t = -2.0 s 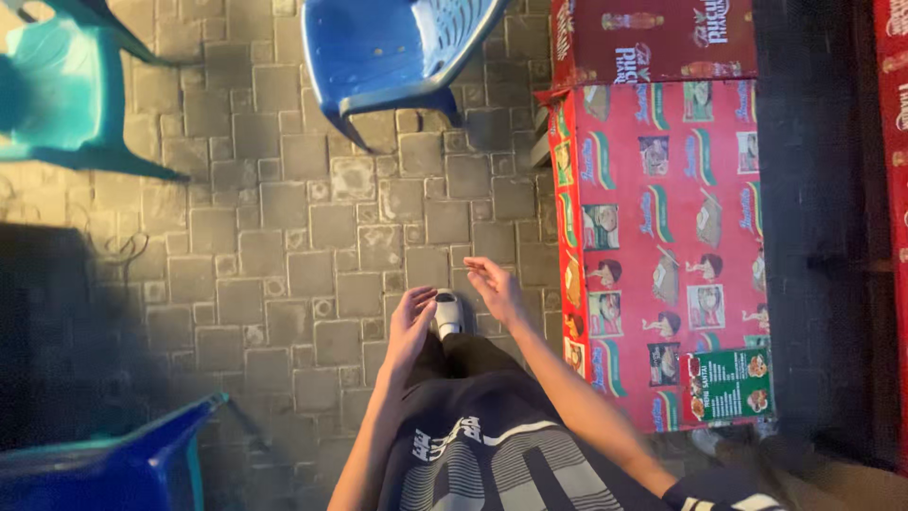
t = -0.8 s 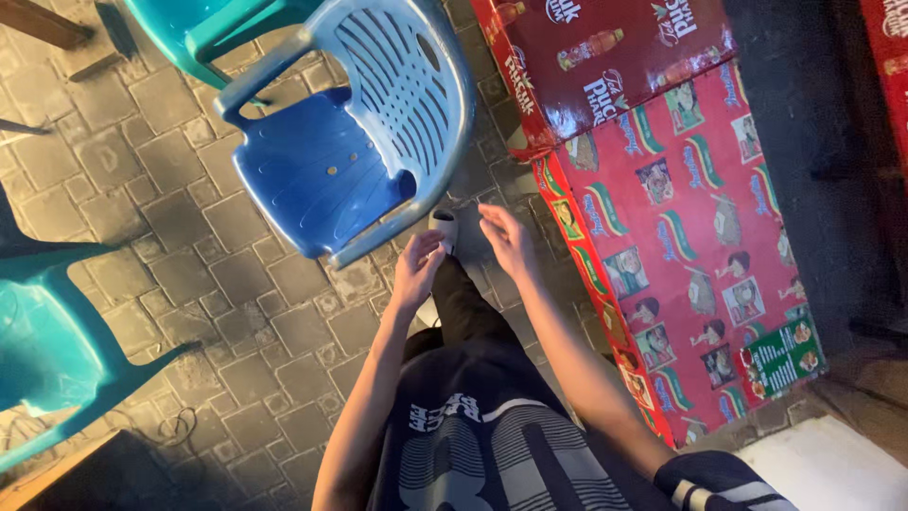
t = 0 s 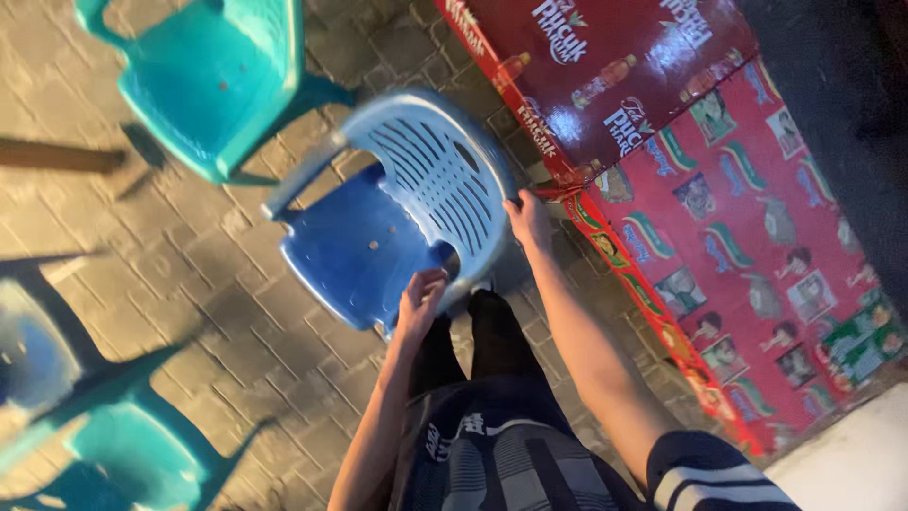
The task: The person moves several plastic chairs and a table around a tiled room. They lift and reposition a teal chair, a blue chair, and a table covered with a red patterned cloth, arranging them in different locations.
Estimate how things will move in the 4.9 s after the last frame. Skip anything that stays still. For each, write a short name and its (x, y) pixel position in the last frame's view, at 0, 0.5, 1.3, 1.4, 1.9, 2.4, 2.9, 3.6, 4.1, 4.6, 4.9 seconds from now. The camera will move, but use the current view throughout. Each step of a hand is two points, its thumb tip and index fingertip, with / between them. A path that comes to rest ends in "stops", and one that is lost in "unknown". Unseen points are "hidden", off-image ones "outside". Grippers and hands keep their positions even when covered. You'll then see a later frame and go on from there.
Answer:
blue plastic armchair: (400, 216) (461, 252) (523, 391) (526, 409) (557, 471) (576, 474) (619, 465) (607, 451) (612, 442) (609, 452) (615, 451)
left hand: (440, 285)/(438, 273) (451, 317)/(455, 305) (509, 474)/(514, 458) (507, 492)/(511, 476) outside/(496, 503) (536, 486)/(539, 473) (577, 477)/(580, 465) outside/(535, 501) (538, 509)/(537, 474) outside/(523, 479) outside/(538, 471)
right hand: (504, 202)/(519, 199) (558, 311)/(566, 316) outside outside outside outside outside outside outside outside outside

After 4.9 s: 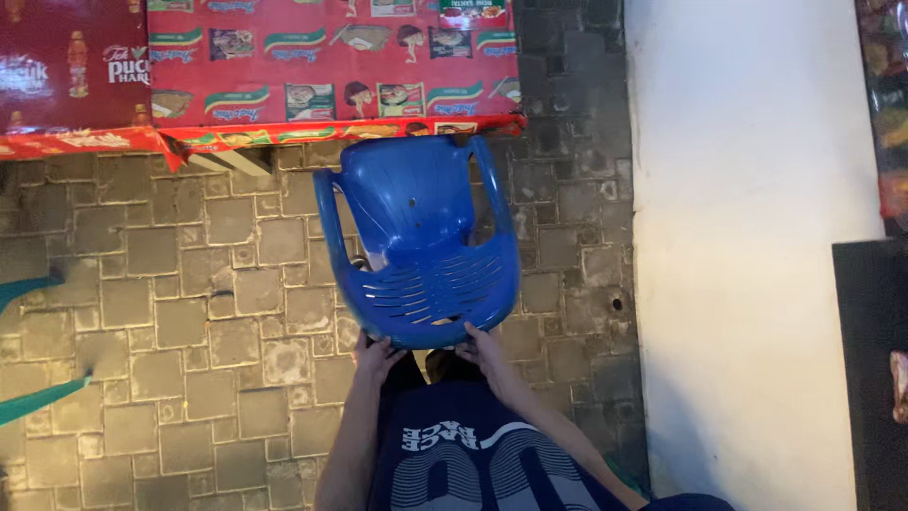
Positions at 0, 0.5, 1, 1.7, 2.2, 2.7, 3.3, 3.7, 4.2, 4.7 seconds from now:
blue plastic armchair: (421, 241) (412, 235) (398, 208) stops
teal plastic armchair: (28, 395) (28, 395) (28, 395) (28, 395) (28, 395) (28, 395) (28, 395) (28, 395) (28, 395) outside
left hand: (390, 335)/(366, 319) (366, 313)/(341, 304) (370, 341)/(362, 321) (190, 391)/(177, 384) (92, 370)/(87, 364) outside outside outside outside outside
right hand: (461, 317)/(462, 319) (442, 316)/(438, 324) (377, 341)/(380, 359) (176, 361)/(193, 359) (48, 318)/(70, 323) outside outside outside outside outside

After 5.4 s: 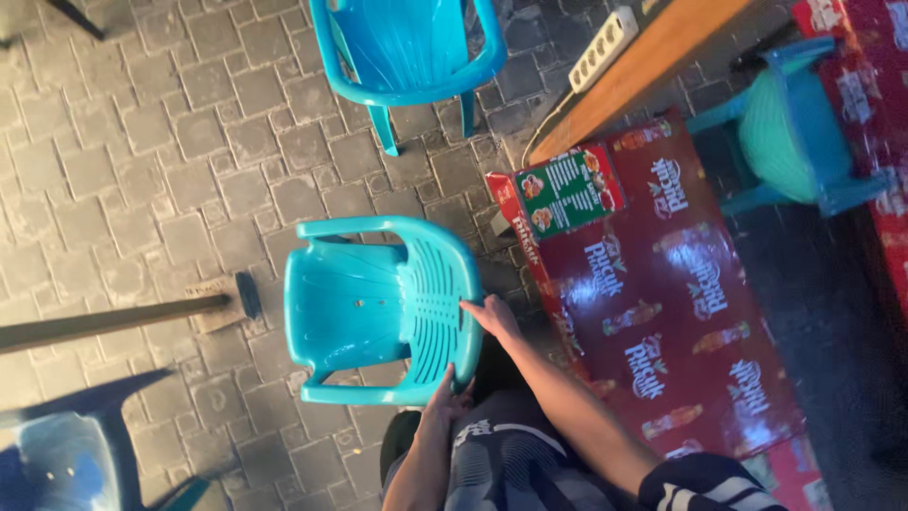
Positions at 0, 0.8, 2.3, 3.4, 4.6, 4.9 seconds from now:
teal plastic armchair: (386, 309) (432, 361) outside outside outside outside
left hand: (453, 350)/(476, 363) (411, 485)/(392, 480) outside outside outside outside
right hand: (446, 295)/(473, 296) (463, 494)/(457, 496) outside outside outside outside

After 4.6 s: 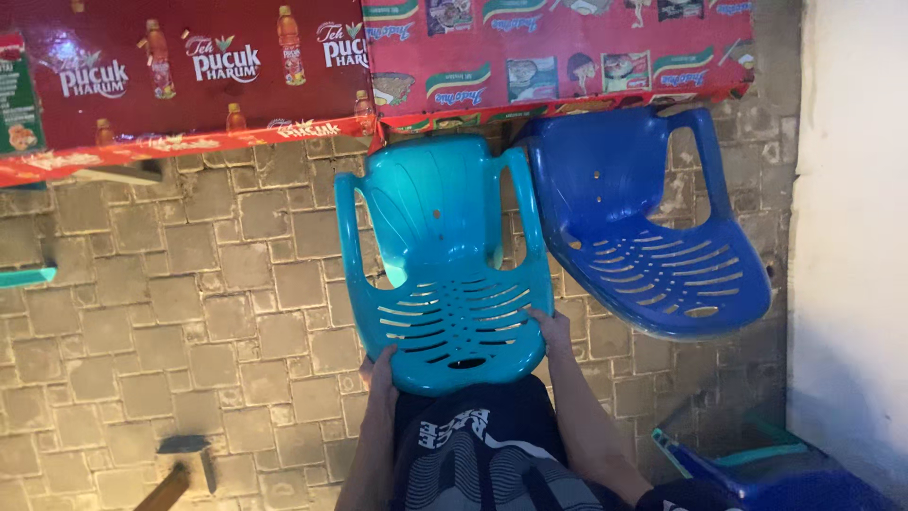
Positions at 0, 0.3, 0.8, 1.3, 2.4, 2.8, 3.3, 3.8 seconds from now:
teal plastic armchair: (445, 264) (444, 266) (447, 260) (438, 221) stops
left hand: (395, 343)/(385, 336) (392, 347)/(383, 342) (403, 343)/(392, 345) (438, 363)/(416, 340) (321, 381)/(305, 365) (226, 385)/(216, 373) (127, 360)/(119, 354) (54, 331)/(57, 331)
right hand: (529, 308)/(531, 305) (526, 311)/(523, 306) (530, 301)/(532, 301) (498, 344)/(521, 307) (327, 348)/(322, 326) (218, 349)/(210, 330) (114, 300)/(110, 292) outside

